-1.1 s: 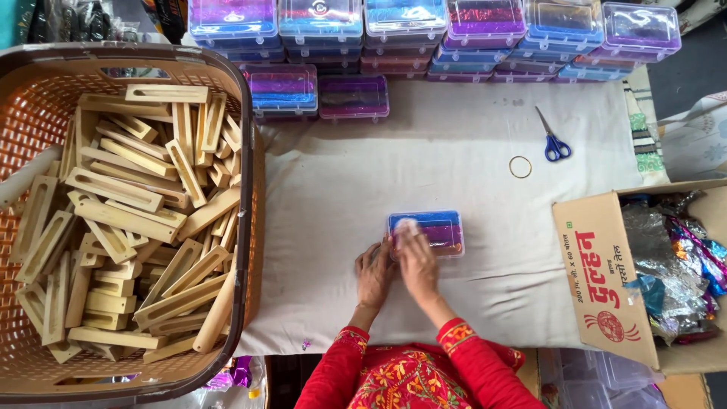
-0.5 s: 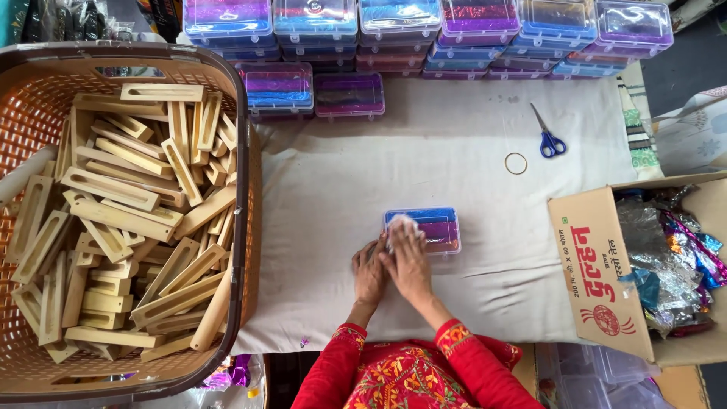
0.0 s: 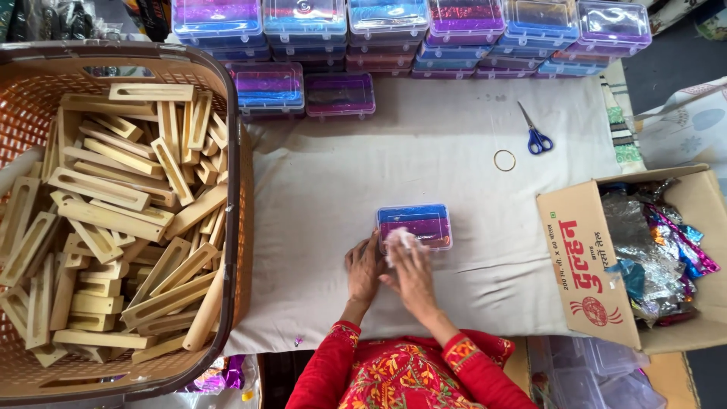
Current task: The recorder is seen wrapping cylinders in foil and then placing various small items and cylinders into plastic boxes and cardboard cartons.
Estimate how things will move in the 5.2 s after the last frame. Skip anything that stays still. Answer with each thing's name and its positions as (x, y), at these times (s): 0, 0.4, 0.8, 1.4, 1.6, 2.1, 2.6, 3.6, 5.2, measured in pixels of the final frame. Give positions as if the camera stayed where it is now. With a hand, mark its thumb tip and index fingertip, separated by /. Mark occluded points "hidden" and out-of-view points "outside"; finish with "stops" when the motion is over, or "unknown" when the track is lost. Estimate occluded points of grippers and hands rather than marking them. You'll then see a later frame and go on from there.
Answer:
small white wiping cloth: (400, 241) (427, 217) (425, 242) (422, 213) (414, 226) (416, 233) (431, 217) (425, 218) (477, 255)
left hand: (387, 260)/(375, 231) (387, 259)/(372, 232) (386, 260)/(378, 234) (386, 261)/(372, 233) (388, 260)/(374, 233) (386, 261)/(375, 233) (386, 260)/(376, 234) (387, 262)/(378, 235) (318, 273)/(347, 296)
right hand: (386, 270)/(401, 236) (400, 245)/(418, 208) (408, 284)/(416, 240) (398, 252)/(408, 214) (392, 260)/(411, 222) (393, 269)/(412, 227) (403, 246)/(424, 210) (407, 247)/(416, 214) (466, 267)/(473, 252)

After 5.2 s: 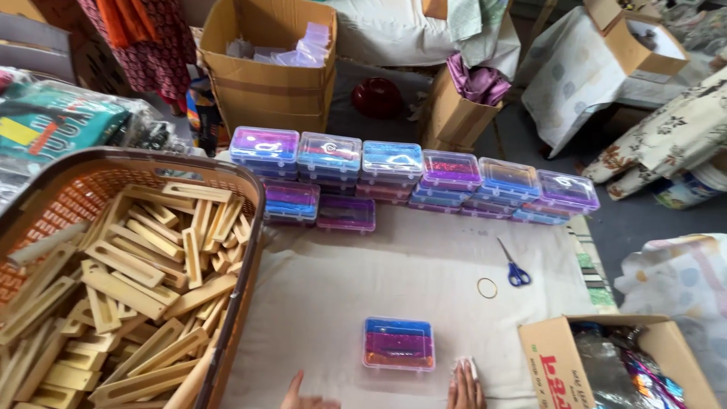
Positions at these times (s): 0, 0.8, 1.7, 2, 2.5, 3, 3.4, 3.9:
clear plastic box with blue and purple foil rolls: (399, 344) (397, 346) (391, 329) (385, 282) (363, 214) (357, 199) (360, 197) (362, 205)
left hand: (303, 370)/(328, 402) (421, 379)/(403, 329) (383, 352)/(409, 334) (375, 301)/(404, 287) (361, 233)/(382, 215) (357, 218)/(373, 201) (360, 223)/(375, 199) outside/(388, 394)

